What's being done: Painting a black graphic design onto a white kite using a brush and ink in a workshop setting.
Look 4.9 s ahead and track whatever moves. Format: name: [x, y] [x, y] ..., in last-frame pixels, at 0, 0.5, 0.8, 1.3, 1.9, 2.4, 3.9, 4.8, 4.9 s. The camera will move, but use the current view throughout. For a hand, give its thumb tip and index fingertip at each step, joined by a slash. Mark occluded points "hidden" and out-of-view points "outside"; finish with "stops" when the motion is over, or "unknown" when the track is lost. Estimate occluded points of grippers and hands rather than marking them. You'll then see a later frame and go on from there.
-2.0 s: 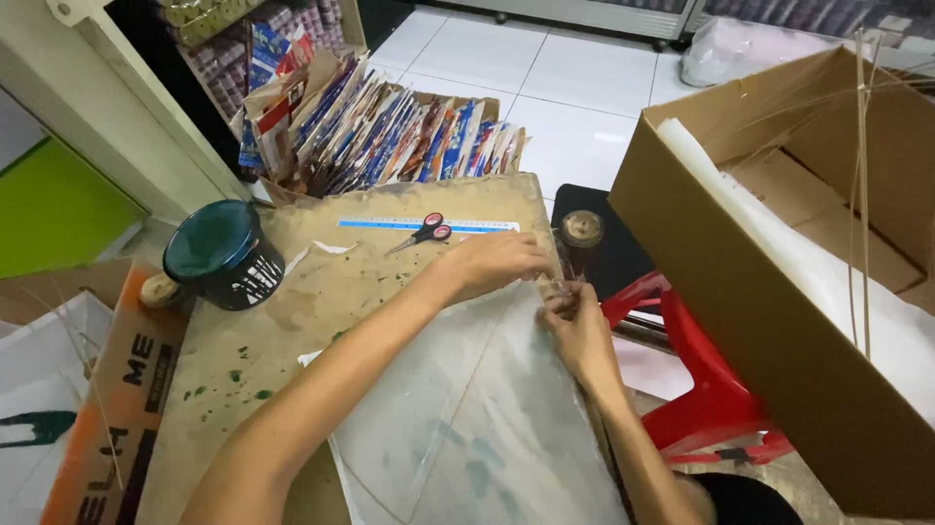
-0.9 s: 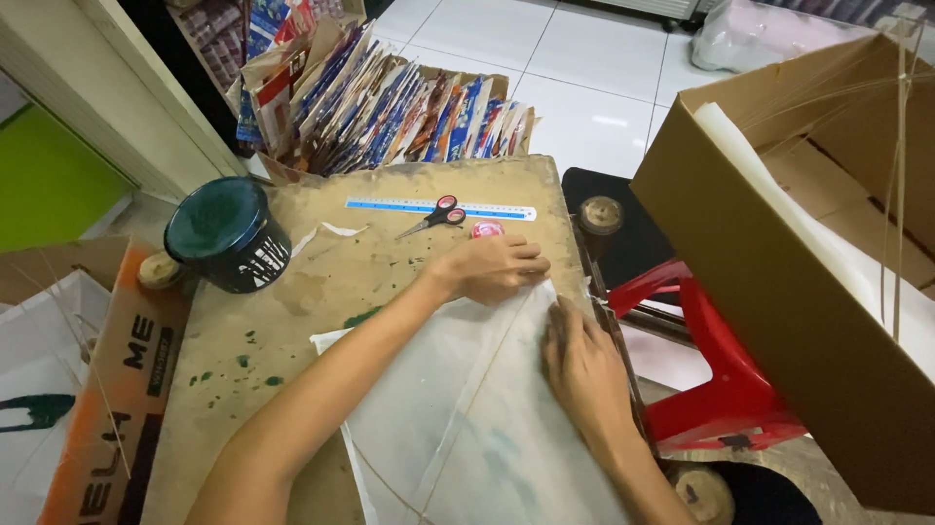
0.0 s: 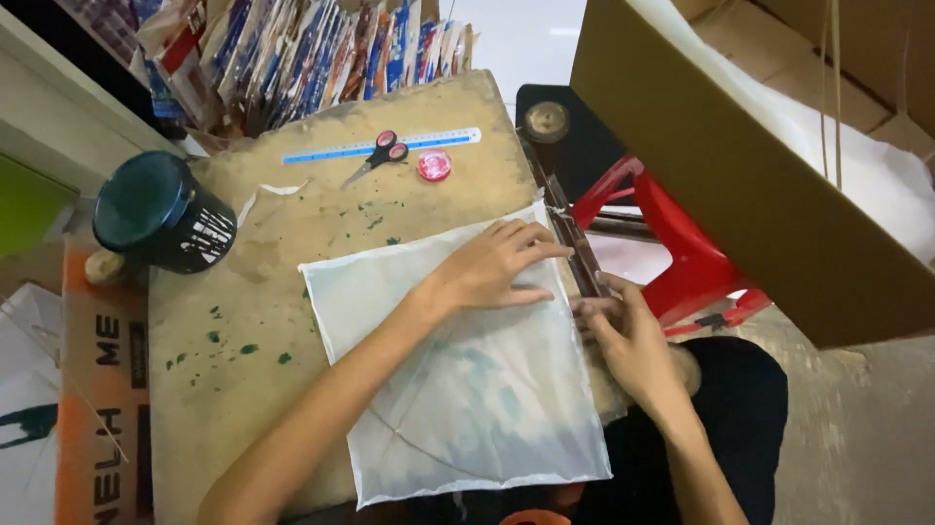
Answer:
white diamond paper kite: [460, 357] [457, 361] [454, 362] [451, 358] [465, 362] [442, 354] [430, 348] stops
left hand: [554, 295]/[566, 253] [559, 301]/[561, 296] [555, 293]/[555, 299] [544, 312]/[560, 304] [577, 358]/[593, 358] [546, 297]/[539, 288] [561, 336]/[565, 320] [568, 351]/[572, 336] [577, 353]/[577, 347]
right hand: [580, 314]/[592, 277] [574, 338]/[587, 292] [567, 350]/[581, 309] [571, 367]/[584, 320] [614, 414]/[624, 378] [558, 320]/[583, 283] [576, 361]/[596, 315] [607, 414]/[623, 376] [599, 413]/[617, 372]

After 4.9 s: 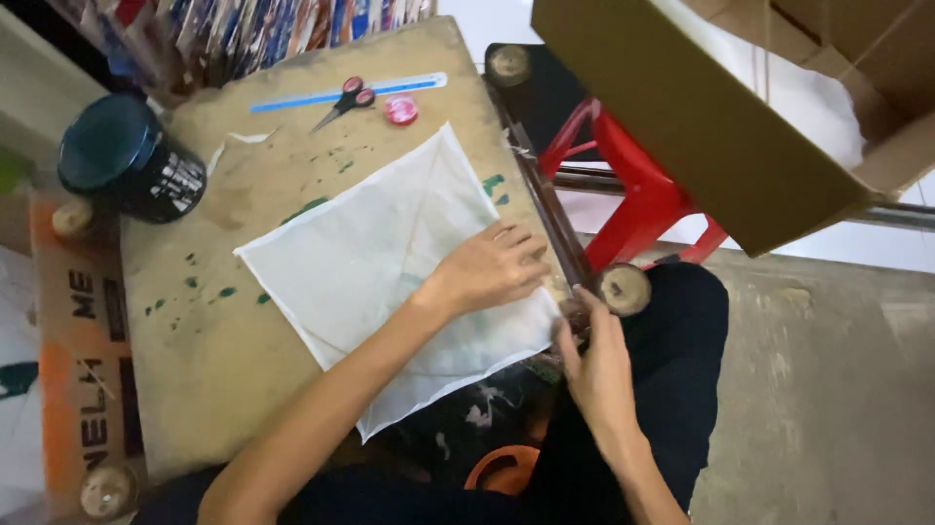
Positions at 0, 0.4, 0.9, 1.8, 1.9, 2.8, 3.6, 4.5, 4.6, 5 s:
white diamond paper kite: [400, 280] [407, 279] [394, 286] [397, 289] [399, 290] [395, 310] [406, 309] [475, 315] [472, 317] [447, 276]
left hand: [540, 274]/[540, 269] [547, 293]/[553, 296] [533, 320]/[538, 310] [555, 324]/[555, 306] [552, 327]/[553, 306] [526, 309]/[522, 281] [523, 304]/[517, 299] [339, 426]/[326, 412] [345, 419]/[331, 404] [441, 419]/[431, 385]
right hand: [560, 326]/[576, 289] [560, 328]/[574, 290] [549, 356]/[551, 322] [571, 357]/[593, 320] [572, 361]/[584, 326] [576, 239]/[544, 200] [433, 114]/[442, 75] [422, 472]/[424, 403] [417, 456]/[407, 397] [479, 385]/[455, 365]

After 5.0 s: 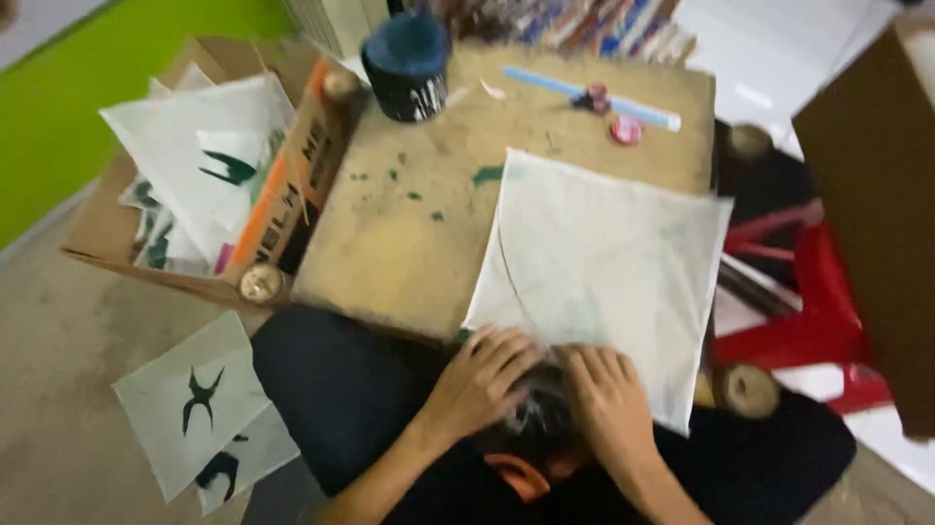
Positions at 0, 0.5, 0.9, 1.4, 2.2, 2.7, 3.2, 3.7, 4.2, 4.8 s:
white diamond paper kite: [599, 277] [626, 274] [596, 157] [576, 230] [549, 235] [518, 246] [499, 241] [493, 243] [500, 276] [593, 221]
left hand: [529, 384]/[541, 352] [569, 328]/[591, 316] [676, 234]/[673, 245] [600, 398]/[638, 307] [535, 317]/[557, 288] [506, 329]/[516, 294] [567, 315]/[591, 303] [528, 313]/[562, 299] [533, 346]/[556, 335] [595, 173]/[581, 125]
right hand: [567, 380]/[557, 352] [607, 360]/[600, 331] [678, 284]/[678, 264] [659, 292]/[661, 279] [587, 358]/[576, 336] [626, 325]/[616, 312] [617, 302]/[591, 280] [591, 296]/[580, 282] [598, 321]/[577, 311] [684, 117]/[706, 6]

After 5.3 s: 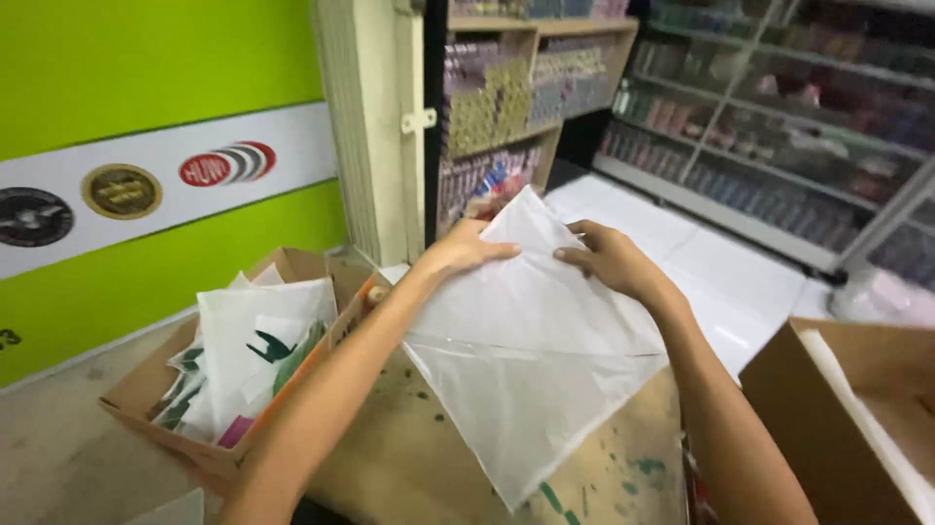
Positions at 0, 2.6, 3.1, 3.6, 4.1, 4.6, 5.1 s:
white diamond paper kite: [526, 343] [527, 474] [532, 491] [522, 492] [531, 475] [547, 482] [527, 484]
left hand: [519, 252]/[511, 245] [524, 445]/[526, 425] [509, 463]/[500, 446] [453, 503]/[430, 476] [473, 479]/[459, 448] [548, 471]/[549, 447] [495, 377]/[489, 358]
right hand: [559, 259]/[562, 237] [543, 427]/[535, 409] [626, 475]/[631, 449] [631, 503]/[647, 474] [631, 501]/[645, 473] [591, 480]/[597, 448] [519, 392]/[521, 371]

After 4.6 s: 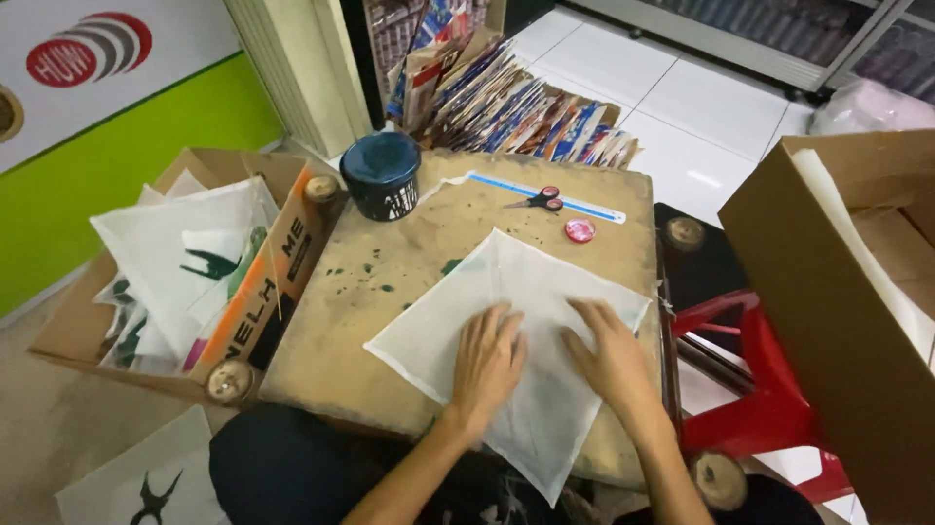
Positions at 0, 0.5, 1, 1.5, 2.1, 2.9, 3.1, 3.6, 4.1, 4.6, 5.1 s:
white diamond paper kite: [519, 350] [505, 357] [493, 336] stops
round blue ink-stained lid: [380, 156] [380, 156] [383, 160] [384, 275] [376, 277] stops
black ink pot: [384, 188] [384, 188] [384, 188] [384, 188] [371, 171] [411, 220] [417, 212] [424, 211] stops
yellow-handled paintbrush: hidden hidden hidden [385, 178] [391, 176] [452, 209] [451, 211] [440, 208] [448, 199] [456, 198] [567, 271]
left hand: [521, 338]/[520, 315] [455, 255]/[445, 236] [397, 181]/[339, 143] [394, 303]/[341, 248] [395, 202]/[332, 139] [429, 250]/[399, 201] [431, 245]/[406, 198] [430, 237]/[409, 196] [437, 237]/[410, 193] [445, 238]/[398, 181] [446, 233]/[390, 178]
right hand: [565, 338]/[569, 307] [483, 266]/[482, 244] [408, 147]/[418, 133] [407, 261]/[417, 240] [394, 174]/[404, 173] [436, 210]/[438, 200] [434, 212]/[439, 203] [425, 213]/[438, 220] [426, 207]/[445, 213] [463, 184]/[471, 195] [577, 261]/[579, 266]

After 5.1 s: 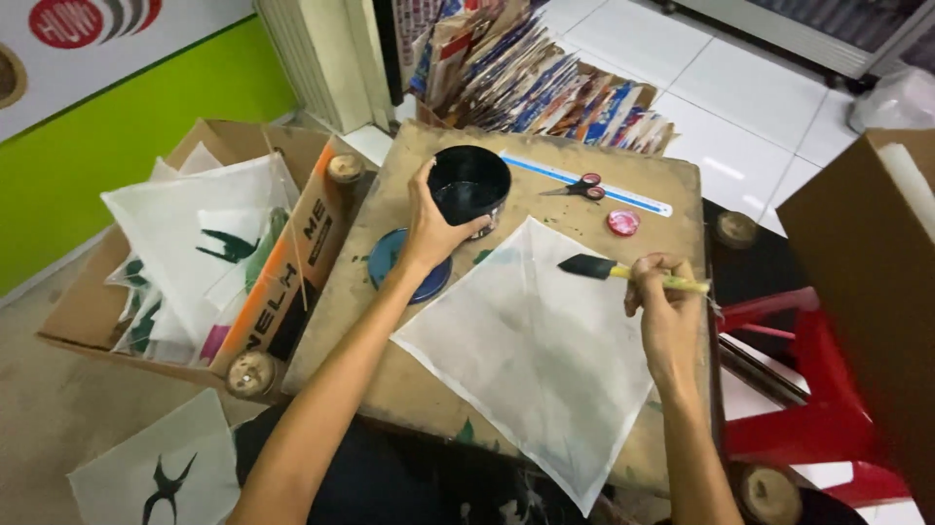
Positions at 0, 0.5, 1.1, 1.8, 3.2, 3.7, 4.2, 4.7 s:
yellow-handled paintbrush: [628, 273] [625, 293] [603, 292] [589, 299] [614, 324] [619, 321] [605, 298] [582, 305]
left hand: [488, 221]/[430, 158] [543, 322]/[533, 262] [552, 353]/[542, 279] [552, 364]/[542, 274] stops
right hand: [640, 262]/[640, 267] [631, 286]/[631, 292] [608, 285]/[610, 293] [587, 295]/[594, 301] [618, 335]/[614, 328] [626, 331]/[622, 327] [602, 303]/[606, 296] [573, 300]/[584, 307]

